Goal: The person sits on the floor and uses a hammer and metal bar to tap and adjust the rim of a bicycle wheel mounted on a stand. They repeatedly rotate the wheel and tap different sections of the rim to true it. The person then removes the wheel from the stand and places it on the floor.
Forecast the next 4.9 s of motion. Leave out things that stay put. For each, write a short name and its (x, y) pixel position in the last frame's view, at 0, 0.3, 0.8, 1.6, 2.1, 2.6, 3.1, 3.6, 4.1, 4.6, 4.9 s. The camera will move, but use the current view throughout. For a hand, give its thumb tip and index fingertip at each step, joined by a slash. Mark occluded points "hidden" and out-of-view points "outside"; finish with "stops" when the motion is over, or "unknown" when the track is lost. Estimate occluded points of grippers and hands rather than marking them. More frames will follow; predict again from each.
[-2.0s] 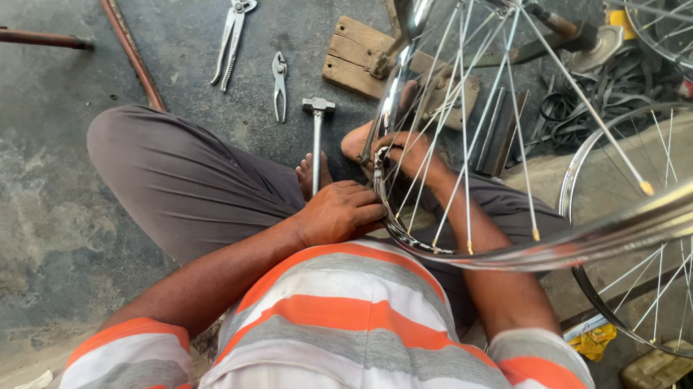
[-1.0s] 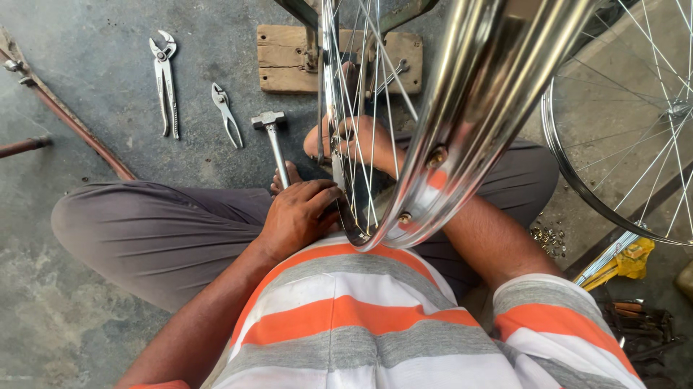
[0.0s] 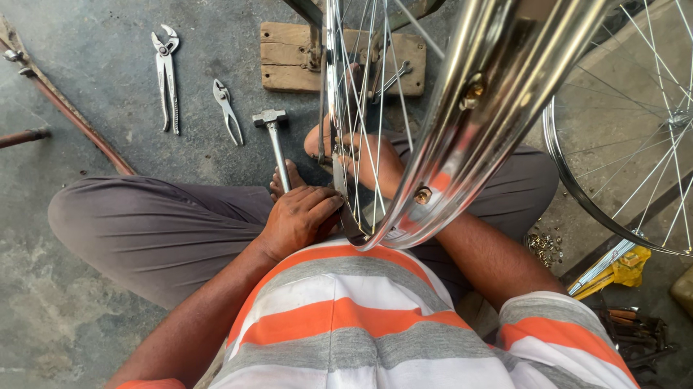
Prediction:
chrome spoked bicycle wheel: (428, 113) (418, 110) (414, 106) (423, 107) (422, 106) (417, 108) (410, 107) (411, 107) (413, 100) (416, 101) (411, 109)
small round spoke wrench: (341, 148) (341, 145) (338, 148) (340, 138) (338, 141) (339, 137) (339, 136) (338, 133) (339, 128) (346, 112) (358, 123)
left hand: (339, 220)/(340, 200) (338, 217)/(340, 199) (339, 213)/(339, 194) (339, 214)/(337, 196) (337, 211)/(337, 194) (339, 209)/(337, 195) (337, 211)/(335, 194) (337, 211)/(336, 195) (357, 261)/(349, 220) (361, 250)/(350, 229) (331, 216)/(331, 186)
right hand: (340, 159)/(343, 142) (338, 157)/(343, 144) (341, 151)/(329, 142) (347, 144)/(337, 136) (337, 143)/(329, 140) (340, 151)/(335, 138) (333, 149)/(335, 138) (331, 148)/(338, 137) (341, 145)/(333, 134) (347, 116)/(343, 109) (360, 115)/(359, 108)

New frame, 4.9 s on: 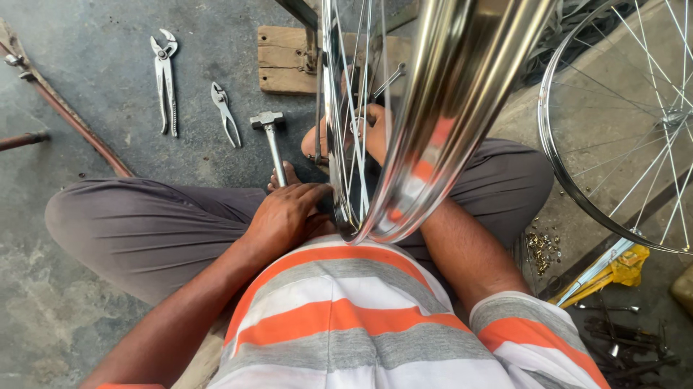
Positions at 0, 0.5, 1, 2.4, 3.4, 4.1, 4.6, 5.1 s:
small round spoke wrench: (356, 126) (358, 125) (357, 125) (358, 123) (355, 133) (344, 140) stops
left hand: (329, 219)/(329, 189) (332, 215)/(331, 196) (334, 216)/(332, 199) (342, 235)/(337, 214) (333, 218)/(333, 195) (332, 220)/(332, 202) stops
right hand: (358, 119)/(357, 112) (358, 116)/(360, 110) (360, 120)/(361, 110) (360, 121)/(363, 110) (358, 128)/(357, 119) (345, 137)/(345, 129) (341, 140)/(339, 133) (336, 145)/(339, 137)

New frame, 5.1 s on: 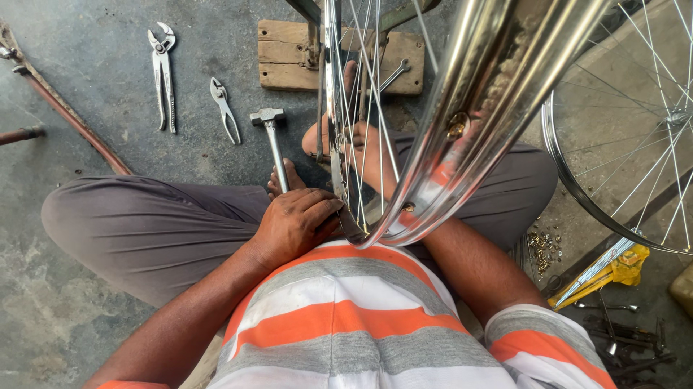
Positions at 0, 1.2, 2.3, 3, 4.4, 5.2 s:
chrome spoked bicycle wheel: (428, 113) (420, 110) (409, 93) (241, 59) (435, 195) (442, 124)
rusty metal rail bar: hidden hidden hidden (463, 77) outside (669, 120)
small round spoke wrench: (346, 138) (349, 121) hidden (394, 102) hidden hidden
left hand: (338, 220)/(337, 202) (342, 230)/(339, 207) (336, 200)/(334, 163) (319, 202)/(314, 182) outside/(329, 184) (259, 111)/(229, 94)
right hand: (340, 145)/(342, 136) (350, 121)/(351, 111) (455, 70)/(463, 70) (474, 75)/(478, 76) (660, 323)/outside (659, 212)/outside

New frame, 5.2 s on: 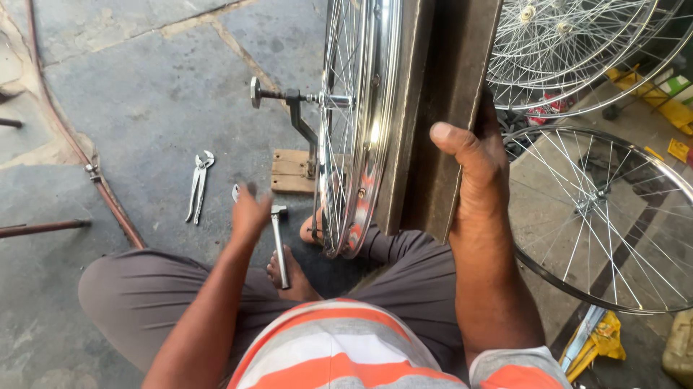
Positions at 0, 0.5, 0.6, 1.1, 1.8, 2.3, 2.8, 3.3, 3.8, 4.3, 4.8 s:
chrome spoked bicycle wheel: (357, 119) (357, 119) (357, 119) (357, 119) (357, 119) (357, 119) (358, 110) (352, 99) stops
small steel hammer: (278, 240) (276, 233) (272, 230) (270, 207) (308, 172) (301, 159) (298, 169) (285, 164) (164, 153) (307, 196) (284, 181)
rusty metal rail bar: (442, 113) (436, 107) (439, 107) (440, 106) (436, 98) (496, 96) (479, 132) (439, 104) (440, 100) (518, 137) (438, 109)
left hand: (272, 189)/(251, 180) (288, 230)/(285, 236) (283, 222)/(281, 228) (282, 207)/(278, 199) (301, 158)/(313, 174) (303, 140)/(314, 153) (304, 157)/(311, 164) (274, 140)/(296, 160) (128, 124)/(171, 133) (345, 196)/(316, 174) (275, 149)/(297, 174)
right hand: (443, 137)/(449, 80) (442, 126)/(446, 72) (444, 123)/(445, 71) (445, 121)/(447, 63) (443, 112)/(449, 56) (499, 107)/(506, 63) (491, 136)/(482, 90) (446, 115)/(442, 69) (448, 112)/(450, 55) (527, 144)/(537, 90) (444, 121)/(442, 65)

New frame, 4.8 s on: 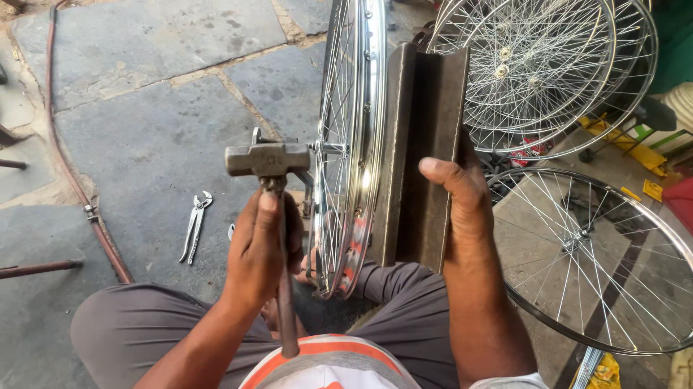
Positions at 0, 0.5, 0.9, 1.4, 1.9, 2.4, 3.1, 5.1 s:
chrome spoked bicycle wheel: (349, 149) (349, 149) (349, 149) (353, 148) (334, 154) (334, 154) (355, 176) hidden
small steel hammer: (276, 221) (271, 207) (295, 197) (301, 203) (224, 303) (258, 275) (271, 292) (267, 277)
rusty metal rail bar: (424, 158) (411, 143) (461, 141) (456, 184) (420, 190) (408, 196) (413, 216) (413, 216)
left hand: (270, 192)/(290, 215) (250, 192)/(275, 208) (300, 169)/(309, 199) (346, 212)/(318, 192) (249, 279)/(239, 288) (270, 279)/(266, 288) (282, 287)/(271, 296) (307, 147)/(304, 146)
right hand: (430, 168)/(427, 118) (431, 168)/(430, 119) (470, 165)/(470, 135) (461, 190)/(488, 145) (411, 207)/(433, 180) (408, 220)/(406, 206) (346, 232)/(348, 235) unknown

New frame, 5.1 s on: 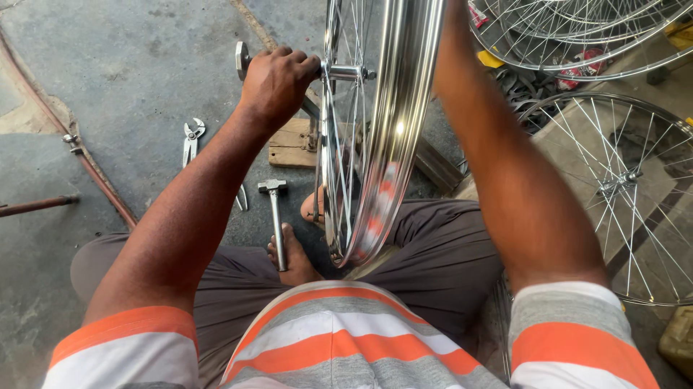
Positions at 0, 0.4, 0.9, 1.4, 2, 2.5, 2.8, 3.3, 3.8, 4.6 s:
left hand: (313, 71)/(309, 69) (311, 71)/(310, 69) (309, 70)/(305, 66) (311, 71)/(310, 50) (308, 205)/(301, 208) (311, 205)/(309, 216) (311, 204)/(308, 209) (310, 203)/(304, 203) (311, 207)/(305, 208) (317, 238)/(315, 223)

